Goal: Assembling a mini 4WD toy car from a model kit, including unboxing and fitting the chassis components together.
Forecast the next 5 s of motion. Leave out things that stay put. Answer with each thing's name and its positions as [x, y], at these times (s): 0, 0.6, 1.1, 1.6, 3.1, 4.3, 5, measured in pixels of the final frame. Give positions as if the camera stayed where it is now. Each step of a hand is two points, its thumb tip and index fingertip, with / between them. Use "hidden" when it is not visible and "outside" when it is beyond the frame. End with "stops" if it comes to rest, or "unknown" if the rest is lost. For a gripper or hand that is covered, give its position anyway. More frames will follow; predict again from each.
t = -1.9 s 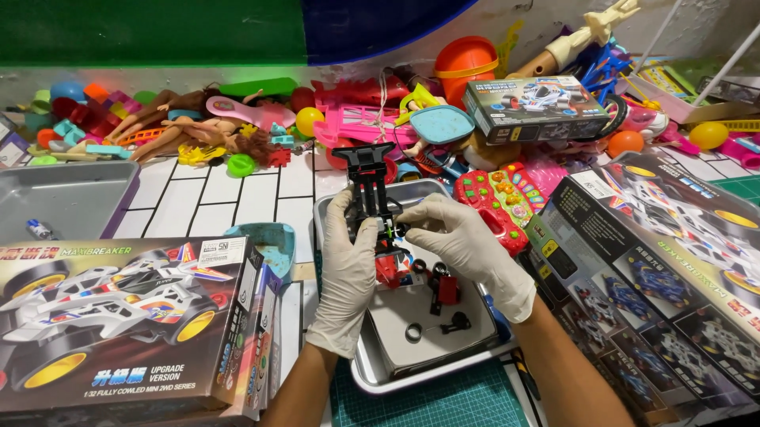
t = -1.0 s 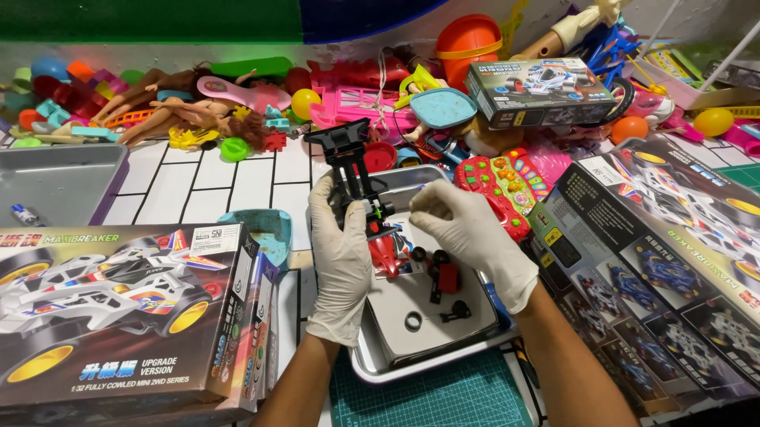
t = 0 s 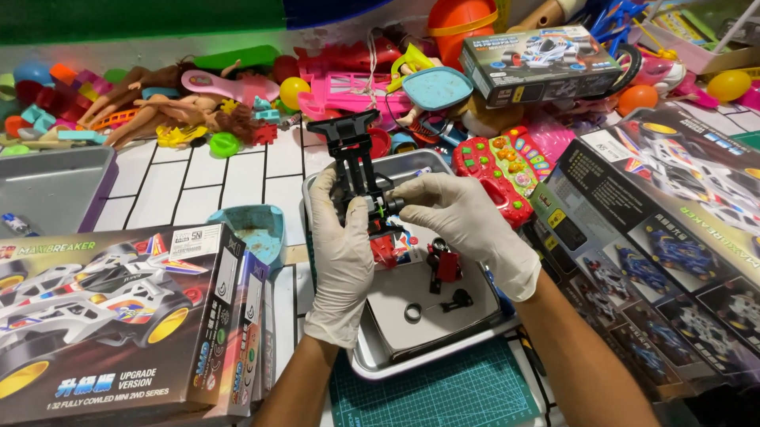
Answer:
black toy car chassis: [357, 172] [358, 176] [335, 172] [333, 179] [387, 225] [389, 243] [353, 223]
left hand: [356, 196]/[336, 168] [363, 202]/[340, 172] [349, 194]/[310, 164] [355, 185]/[327, 171] [362, 192]/[362, 182] [390, 197]/[372, 188] [344, 202]/[321, 187]
right hand: [388, 213]/[387, 190] [392, 215]/[389, 197] [437, 250]/[433, 238] [394, 226]/[391, 214] [415, 183]/[415, 175] [396, 192]/[403, 178] [412, 249]/[413, 235]

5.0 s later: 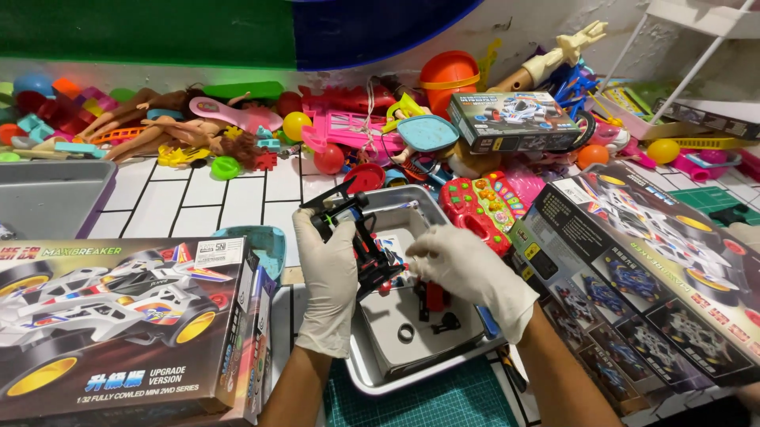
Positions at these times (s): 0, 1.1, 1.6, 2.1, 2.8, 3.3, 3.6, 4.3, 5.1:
black toy car chassis: [360, 243] [371, 230] [447, 252] [382, 241] [356, 227] [367, 236] [369, 240] [345, 231] [362, 227]
black plastic clip: [423, 304] [423, 304] [423, 304] [423, 304] [423, 304] [433, 267] [430, 212] hidden hidden
left hand: [353, 224]/[333, 209] [364, 211]/[339, 194] [349, 209]/[401, 216] [374, 221]/[372, 211] [341, 212]/[329, 201] [358, 211]/[348, 198] [364, 213]/[350, 200] [337, 227]/[311, 214] [357, 227]/[330, 199]
right hand: [411, 270]/[411, 258] [427, 259]/[423, 240] [470, 207]/[467, 185] [432, 227]/[430, 213] [425, 268]/[417, 257] [426, 284]/[424, 269] [411, 229]/[412, 208] [392, 272]/[374, 270] [438, 333]/[441, 338]

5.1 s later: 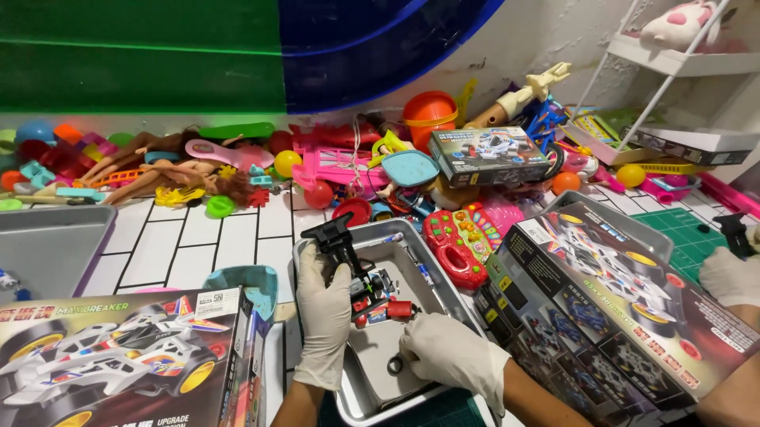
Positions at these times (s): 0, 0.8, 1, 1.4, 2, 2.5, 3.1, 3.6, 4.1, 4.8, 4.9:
black toy car chassis: [349, 264] [328, 259] [333, 261] [330, 260] [331, 261] [349, 269] [387, 294] stops
small red plastic cover: [399, 310] [400, 319] [407, 335] stops
left hand: [344, 266]/[319, 239] [322, 267]/[289, 243] [321, 264]/[294, 242] [319, 263]/[291, 242] [320, 265]/[292, 243] [332, 270]/[304, 243] [376, 286]/[378, 260] [374, 284]/[378, 259] [378, 281]/[381, 261] [374, 277]/[375, 266] [369, 274]/[370, 264]
right hand: [421, 361]/[425, 366] [409, 330]/[412, 314] [411, 328]/[421, 312] [410, 289]/[408, 286] [413, 282]/[410, 273] [405, 275]/[405, 264] [387, 264]/[385, 260] [385, 263]/[387, 258] [387, 263]/[389, 263] [389, 272]/[391, 264] [397, 266]/[392, 257]

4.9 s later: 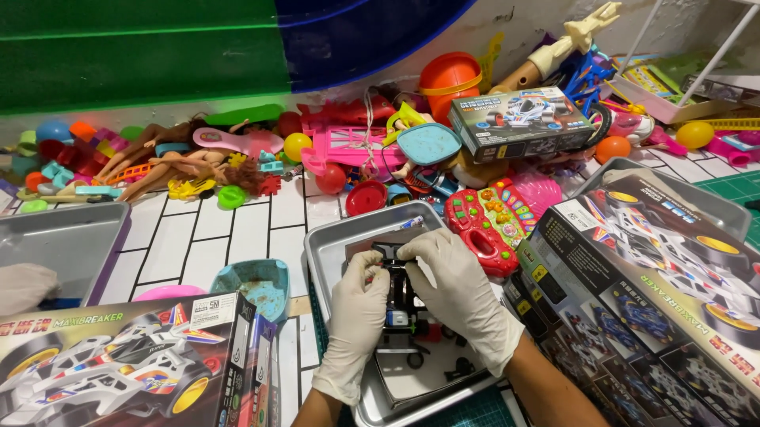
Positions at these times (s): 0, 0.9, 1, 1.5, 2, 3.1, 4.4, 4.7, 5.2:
black toy car chassis: [398, 297] [392, 297] [391, 295] [356, 275] [358, 278] [367, 278] [353, 271] stops
left hand: [382, 270]/[384, 258] [380, 265]/[376, 267] [377, 267]/[377, 263] [328, 259]/[325, 254] [332, 256]/[330, 253] [339, 257]/[339, 255] [331, 254]/[329, 253] stops
right hand: [412, 263]/[405, 254] [404, 265]/[390, 266] [411, 261]/[387, 268] [436, 279]/[436, 275] [442, 274]/[440, 270] [420, 255]/[433, 211] [437, 257]/[438, 262] [447, 273]/[443, 275] [452, 308]/[443, 300]

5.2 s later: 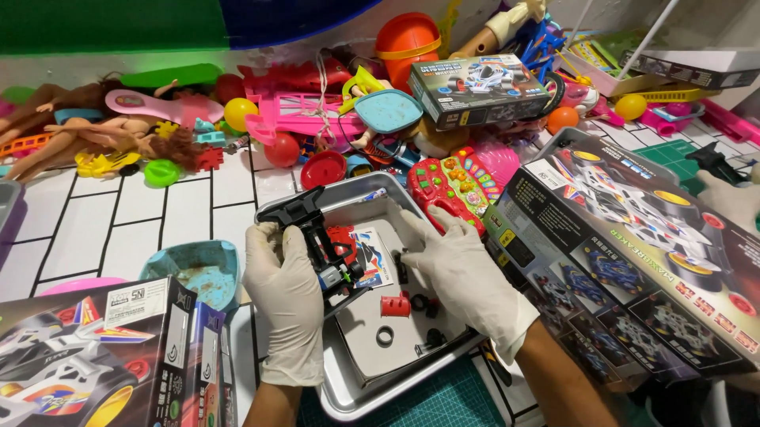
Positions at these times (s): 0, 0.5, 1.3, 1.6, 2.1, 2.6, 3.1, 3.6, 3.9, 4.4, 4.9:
black toy car chassis: [318, 247] [321, 248] [337, 255] [342, 256] [347, 262] [362, 267] [361, 265] [363, 268] [354, 260] [357, 264] [345, 261]
left hand: [285, 233]/[285, 229] [292, 231]/[290, 231] [308, 233]/[309, 234] [318, 229]/[317, 234] [328, 227]/[325, 226] [345, 234]/[339, 234] [344, 232]/[337, 230] [345, 239]/[340, 234] [336, 233]/[330, 234] [346, 235]/[338, 234] [328, 235]/[319, 236]
right hand: [423, 280]/[414, 272] [444, 321]/[442, 324] [432, 301]/[414, 273] [433, 294]/[437, 296] [372, 220]/[350, 214] [367, 229]/[354, 223] [364, 231]/[363, 231] [367, 239]/[358, 232] [375, 224]/[375, 205] [366, 240]/[362, 205] [387, 218]/[380, 195]

